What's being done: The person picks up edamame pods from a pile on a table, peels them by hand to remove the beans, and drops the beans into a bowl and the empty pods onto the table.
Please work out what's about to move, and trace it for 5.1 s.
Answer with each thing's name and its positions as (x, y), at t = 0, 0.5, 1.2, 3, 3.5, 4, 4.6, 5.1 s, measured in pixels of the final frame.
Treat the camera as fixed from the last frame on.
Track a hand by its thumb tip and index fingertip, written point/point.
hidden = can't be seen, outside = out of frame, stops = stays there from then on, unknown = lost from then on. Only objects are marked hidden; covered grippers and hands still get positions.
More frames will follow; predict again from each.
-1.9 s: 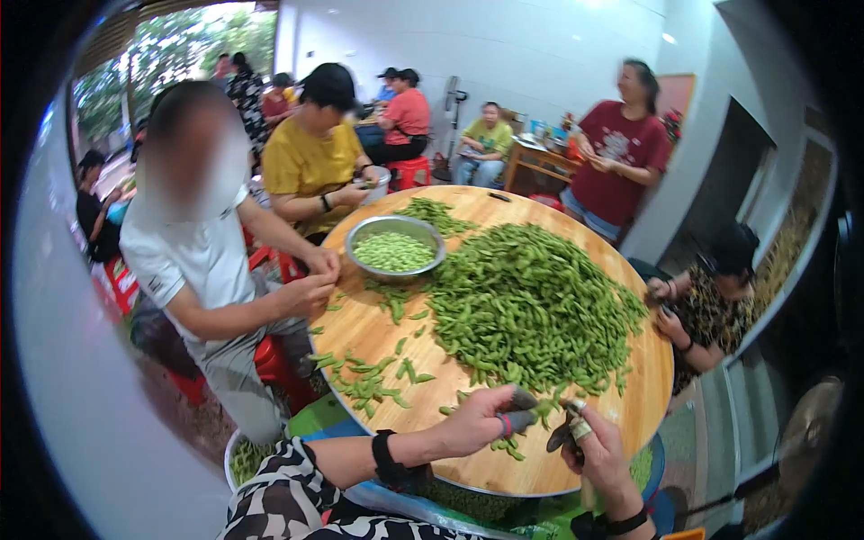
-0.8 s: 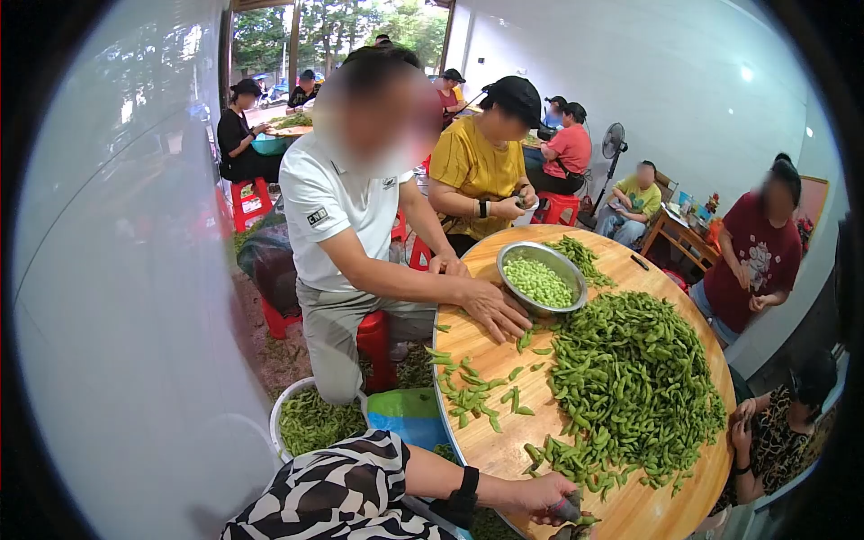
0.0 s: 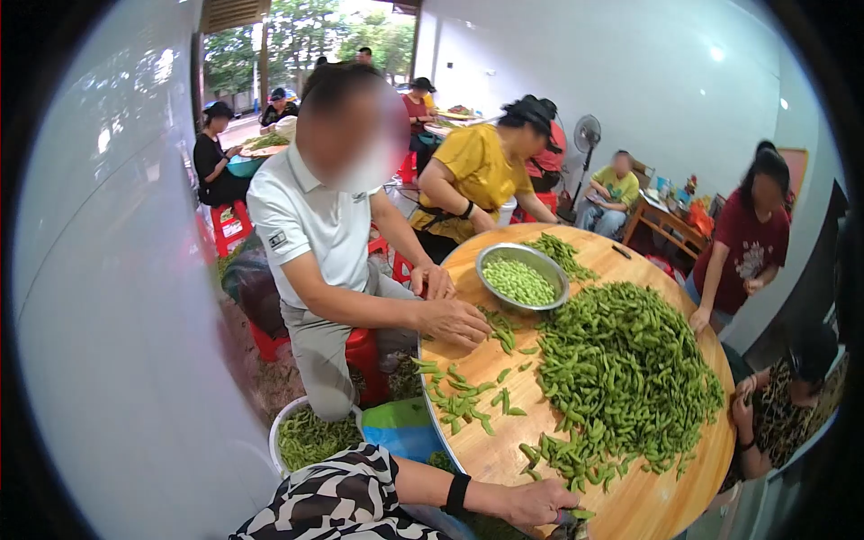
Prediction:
green edamame pod: hidden hidden hidden hidden hidden hidden (544, 539) outside
left hand: (565, 516)/(565, 510) (554, 539)/(558, 521) outside (554, 535)/(557, 531) unknown
right hand: (590, 522)/(567, 530) (577, 532)/(564, 528) outside/(573, 529) outside/(561, 527) unknown

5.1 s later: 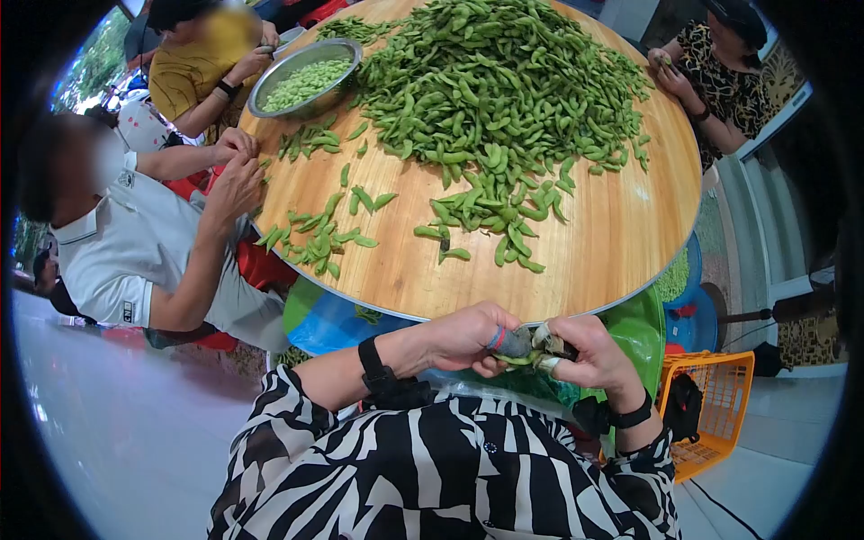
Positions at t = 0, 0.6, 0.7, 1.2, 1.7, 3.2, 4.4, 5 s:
small peeling knife with pale handle: (562, 348) (541, 344) (549, 347) (546, 338) (548, 344) (554, 335) (540, 346) (544, 348)
green edamame pod: (518, 359) (510, 337) (449, 334) hidden hidden hidden hidden hidden
green edamame pod: (456, 254) (456, 254) (456, 254) (464, 256) (524, 286) hidden hidden hidden
green edamame pod: (427, 232) (427, 232) (427, 232) (427, 232) (427, 232) (427, 232) (517, 280) (518, 288)
left hand: (520, 347)/(526, 354) (495, 347)/(491, 351) (430, 346)/(427, 338) (451, 260)/(454, 251) (522, 289)/(527, 282) (388, 281)/(387, 266) (516, 293)/(513, 260) (512, 291)/(505, 257)
right hand: (545, 364)/(551, 348) (534, 352)/(541, 334) (540, 356)/(543, 338) (540, 335)/(532, 315) (545, 304)/(527, 269) (535, 342)/(534, 320) (542, 303)/(517, 272) (539, 308)/(516, 277)

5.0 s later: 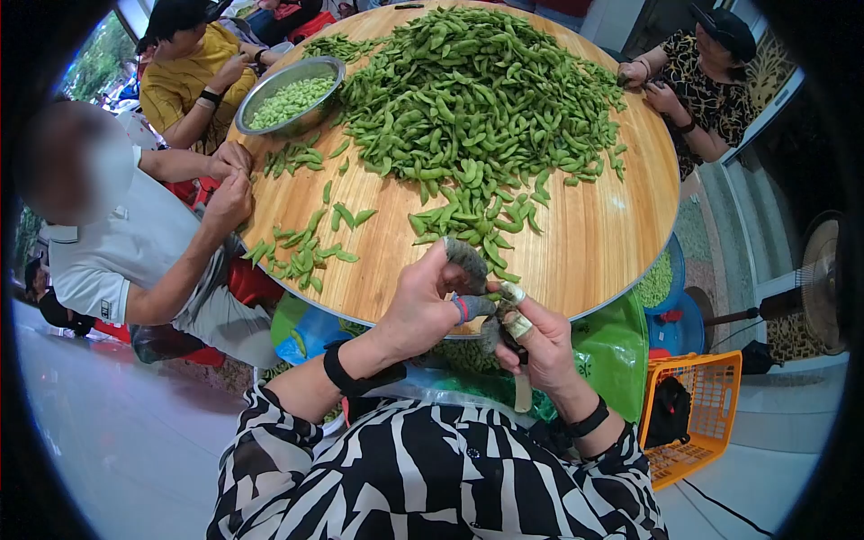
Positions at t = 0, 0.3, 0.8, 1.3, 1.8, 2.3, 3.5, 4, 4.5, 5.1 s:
small peeling knife with pale handle: (518, 354) (526, 362) (524, 365) (540, 320) (531, 330) (520, 367) (520, 353) (525, 349) (530, 325) (499, 349)
green edamame pod: (493, 297) (501, 308) (498, 299) (507, 306) (507, 323) hidden hidden hidden hidden hidden
edamame pod with dark spot: (425, 261) (425, 261) (425, 261) (425, 261) (425, 261) (425, 261) (500, 292) (494, 300) (506, 318) (459, 349)
left hand: (485, 300)/(477, 268) (489, 306)/(483, 269) (489, 310)/(499, 289) (496, 310)/(494, 310) (493, 320)/(492, 327) (330, 367)/(325, 358) (490, 299)/(495, 288) (482, 292)/(497, 292) (488, 301)/(492, 312) (464, 357)/(465, 363)
right hand: (512, 316)/(489, 287) (516, 319)/(491, 296) (520, 313)/(494, 289) (518, 317)/(516, 291) (508, 336)/(513, 319) (515, 378)/(502, 349) (516, 313)/(497, 283) (513, 321)/(497, 291) (508, 331)/(509, 304) (488, 361)/(495, 342)

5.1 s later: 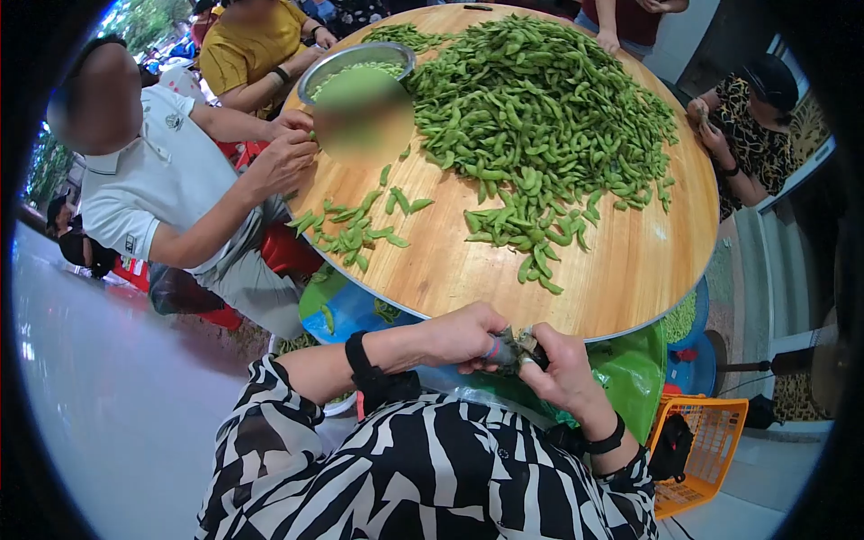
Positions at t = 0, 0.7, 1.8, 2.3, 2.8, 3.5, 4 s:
small peeling knife with pale handle: (536, 355) (544, 354) (560, 349) (570, 367) (588, 383) (586, 342) (576, 330)
green edamame pod: hidden (470, 222) (552, 281) (565, 298) (571, 312) (564, 328) hidden
left hand: (502, 357)/(501, 364) (453, 234)/(461, 223) (539, 288)/(543, 270) (555, 303)/(556, 277) (558, 316)/(558, 290) (558, 328)/(565, 306) (404, 236)/(411, 227)
right hand: (523, 365)/(533, 348) (541, 359)/(537, 340) (566, 304)/(548, 276) (580, 325)/(560, 293) (587, 335)/(573, 301) (580, 353)/(578, 329) (561, 340)/(556, 323)

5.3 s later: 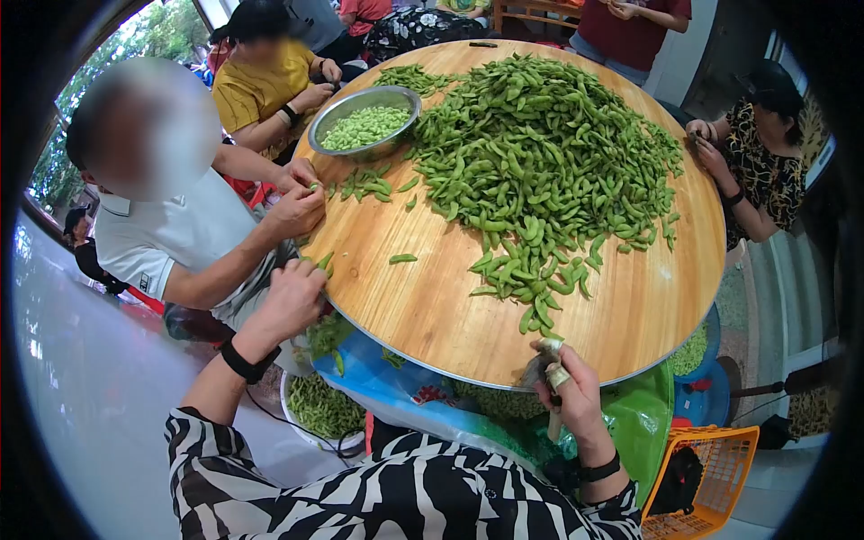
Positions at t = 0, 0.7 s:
left hand: (318, 301)/(324, 283) (491, 273)/(494, 262)
right hand: (550, 368)/(535, 350) (565, 348)/(551, 330)

